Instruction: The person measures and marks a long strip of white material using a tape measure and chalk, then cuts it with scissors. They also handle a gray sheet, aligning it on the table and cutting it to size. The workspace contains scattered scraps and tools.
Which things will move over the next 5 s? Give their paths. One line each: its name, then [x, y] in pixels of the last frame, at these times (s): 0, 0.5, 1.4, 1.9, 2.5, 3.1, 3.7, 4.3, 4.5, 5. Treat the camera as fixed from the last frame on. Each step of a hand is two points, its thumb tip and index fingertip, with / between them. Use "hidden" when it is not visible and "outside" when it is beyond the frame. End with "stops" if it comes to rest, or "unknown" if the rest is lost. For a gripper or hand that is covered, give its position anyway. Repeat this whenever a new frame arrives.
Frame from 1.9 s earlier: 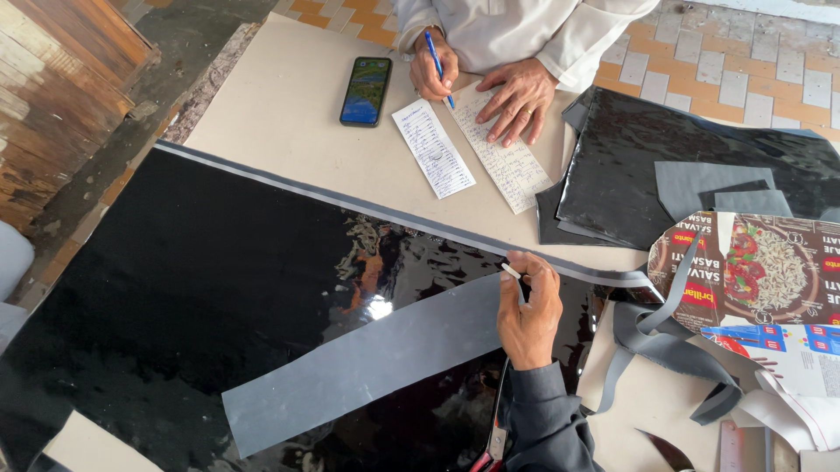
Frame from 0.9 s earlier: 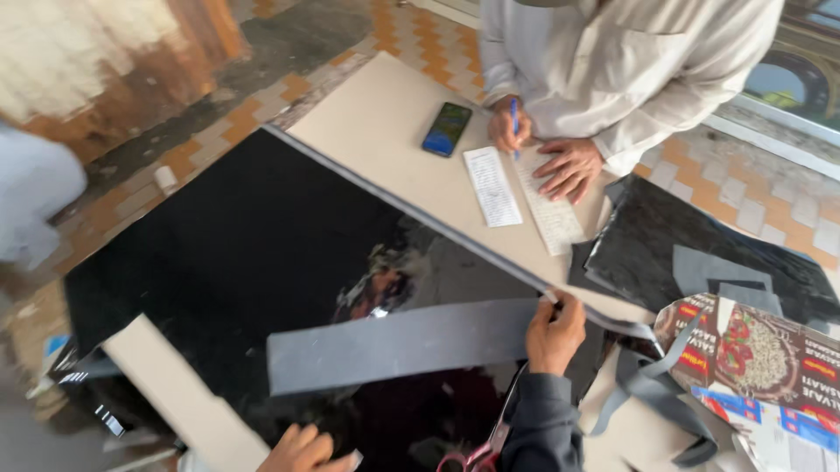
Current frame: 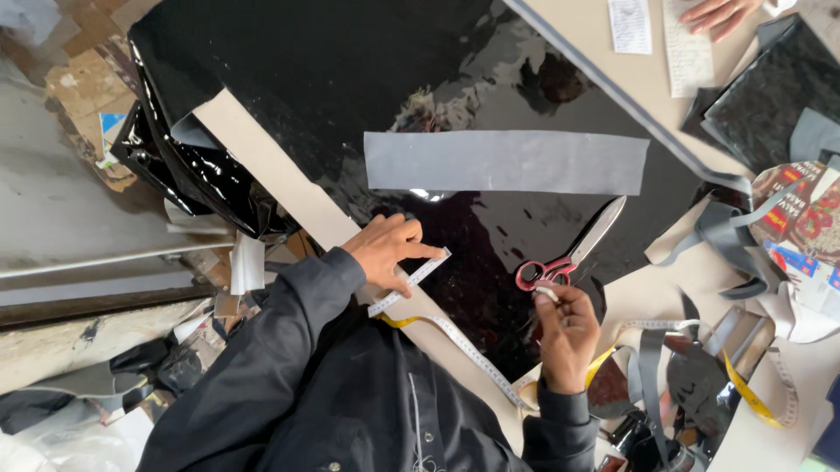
white chalk piece: [546, 292] [480, 282] [457, 270] [479, 291] [482, 317] hidden hidden hidden hidden hidden
yellow and white tape measure: [459, 341] [452, 332] [441, 334] [402, 320] [460, 331] [488, 373] stops
long gray sheet strip: [505, 161] [505, 161] [505, 161] [505, 161] [505, 161] [505, 161] [560, 206] [559, 199] [567, 146] [604, 147]
cream cardboard pattern template: [761, 426] [761, 426] [761, 426] [761, 426] [761, 426] [761, 426] outside outside outside [615, 383]
left hand: [410, 297]/[443, 254] [412, 303]/[447, 259] [408, 307]/[444, 265] [368, 257]/[400, 213] [381, 264]/[395, 261] [440, 263]/[460, 233] [491, 211]/[506, 165] [508, 186]/[511, 166] [529, 171]/[540, 142] [614, 291]/[608, 290]
right hand: [543, 295]/[548, 287] [479, 287]/[483, 275] [460, 278]/[461, 268] [482, 302]/[487, 292] [488, 320]/[492, 309] outside outside outside outside [557, 455]/[553, 469]

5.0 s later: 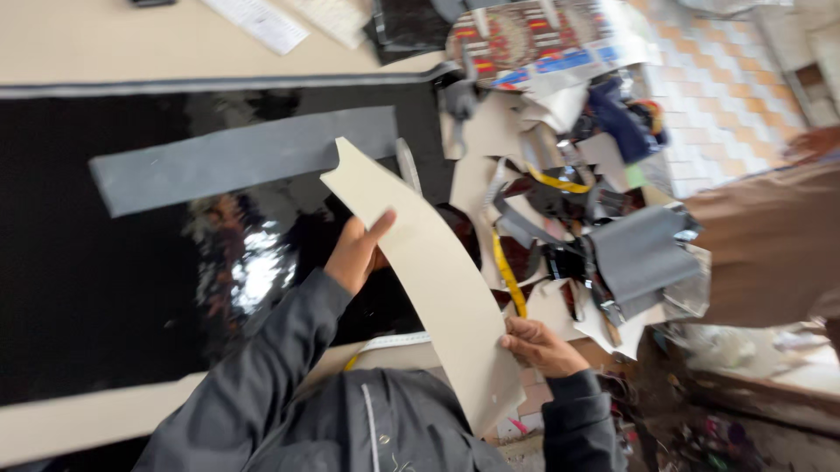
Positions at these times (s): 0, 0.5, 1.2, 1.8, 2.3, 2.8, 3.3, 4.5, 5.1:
cream cardboard pattern template: [430, 275] [246, 294] [284, 318] [260, 310] [256, 316] [292, 315] [316, 316] [305, 312] [315, 310]
left hand: [390, 217]/[399, 216] [146, 297]/[128, 279] [161, 365]/[135, 373] [143, 376]/[123, 362] [126, 388]/[113, 376] [159, 384]/[150, 373] [153, 388]/[150, 368] [172, 379]/[166, 361] [185, 340]/[207, 319]
right hand: [498, 337]/[508, 347] [429, 299]/[441, 282] [446, 289]/[462, 284] [451, 330]/[455, 313] [477, 327]/[475, 313] [476, 332]/[479, 321] [487, 338]/[492, 331] [484, 331]/[489, 320] [490, 326]/[498, 319]

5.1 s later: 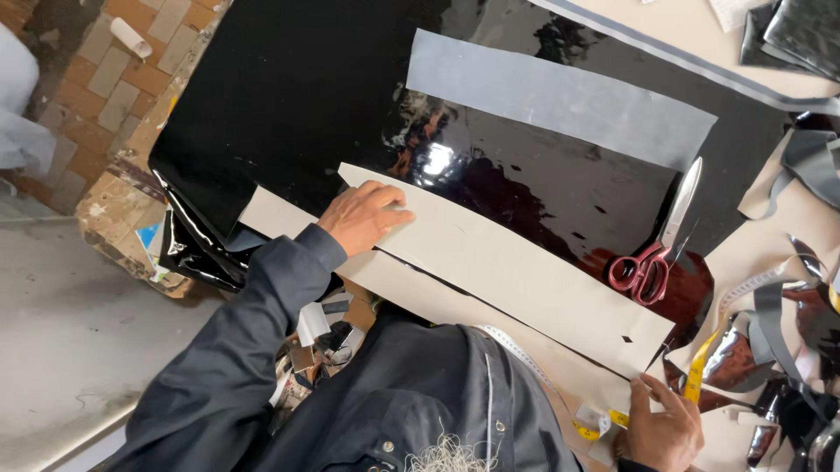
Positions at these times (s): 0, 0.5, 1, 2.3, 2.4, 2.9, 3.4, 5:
white chalk piece: hidden hidden [369, 247] hidden hidden [674, 402] hidden hidden
yellow and white tape measure: [514, 351] [514, 351] [514, 351] [514, 351] [514, 351] [559, 381] [576, 387] [607, 335]
cream cardboard pattern template: [505, 269] [508, 261] [502, 264] [479, 250] [484, 245] [467, 241] [423, 197] [420, 137]
left hand: [385, 223]/[410, 217] [375, 231]/[416, 220] [382, 237]/[422, 223] [374, 221]/[420, 202] [377, 216]/[423, 199] [418, 236]/[443, 184] [389, 176]/[398, 168] [497, 331]/[495, 327]
right hand: [637, 384]/[649, 383] [469, 287]/[465, 277] [378, 257]/[373, 246] [602, 354]/[599, 345] [626, 364]/[624, 355] [671, 405]/[683, 388] [593, 390]/[604, 382] [670, 430]/[711, 398]

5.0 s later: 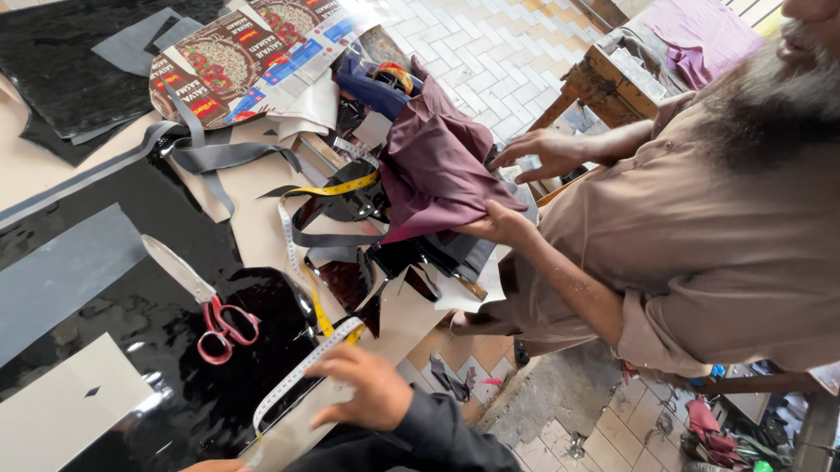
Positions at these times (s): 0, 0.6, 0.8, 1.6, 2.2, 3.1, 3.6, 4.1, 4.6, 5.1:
yellow and white tape measure: [304, 366] [344, 366] [351, 377] [234, 464] outside outside outside outside outside outside
left hand: [262, 465]/[262, 461] [304, 430]/[305, 424] [306, 424]/[308, 417] outside outside outside outside outside outside outside
right hand: [317, 430]/[310, 376] [370, 375]/[371, 370] [399, 343]/[409, 333] [348, 393]/[360, 388] [327, 393]/[346, 384] [310, 390]/[330, 396] [310, 392]/[340, 393] [312, 390]/[339, 392] [338, 375]/[358, 366] [341, 371]/[361, 364]

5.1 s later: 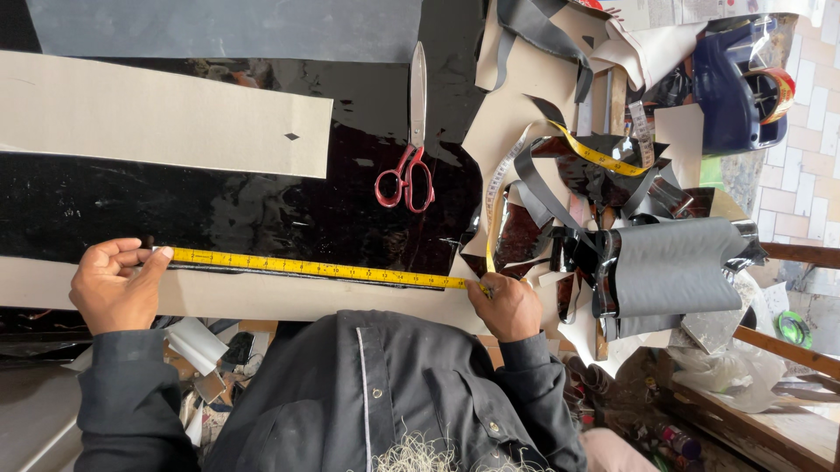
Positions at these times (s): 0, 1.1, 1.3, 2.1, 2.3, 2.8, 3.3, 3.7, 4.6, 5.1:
white chalk piece: hidden hidden hidden hidden hidden hidden hidden hidden [249, 263] [145, 308]
yellow and white tape measure: [318, 269] [317, 269] [316, 269] [315, 269] [315, 269] [316, 271] [316, 271] [325, 272] [275, 289] [276, 312]
left hand: [165, 250]/[142, 249] [162, 250]/[138, 248] [160, 251]/[136, 247] [158, 254]/[132, 248] [157, 254]/[132, 248] [159, 256]/[134, 249] [159, 257]/[133, 250] [167, 265]/[130, 261] [198, 304]/[175, 278] [208, 321]/[178, 299]
right hand: [468, 284]/[483, 291] [469, 284]/[483, 296] [468, 284]/[483, 298] [468, 285]/[483, 299] [469, 284]/[482, 299] [469, 285]/[483, 301] [469, 284]/[481, 301] [470, 277]/[486, 272] [258, 269]/[246, 260] [154, 301]/[134, 304]

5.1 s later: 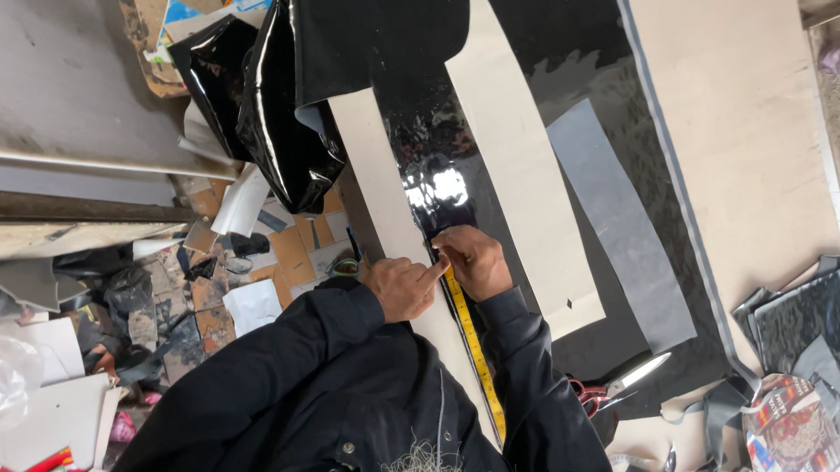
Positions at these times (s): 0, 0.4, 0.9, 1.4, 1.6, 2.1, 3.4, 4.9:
white chalk piece: [437, 245] [483, 302] [539, 371] hidden hidden hidden hidden hidden
yellow and white tape measure: [475, 347] [478, 352] [498, 336] [540, 356] [535, 350] [548, 358] [540, 357] [538, 355]
left hand: [430, 285]/[445, 259] [430, 288]/[442, 262] [450, 280]/[468, 255] [495, 265]/[516, 250] [495, 272]/[513, 258] [492, 259]/[501, 251] [484, 259]/[502, 239] [496, 236]/[491, 224]
right hand: [443, 248]/[439, 238] [447, 253]/[435, 242] [538, 373]/[538, 357] outside outside outside outside outside

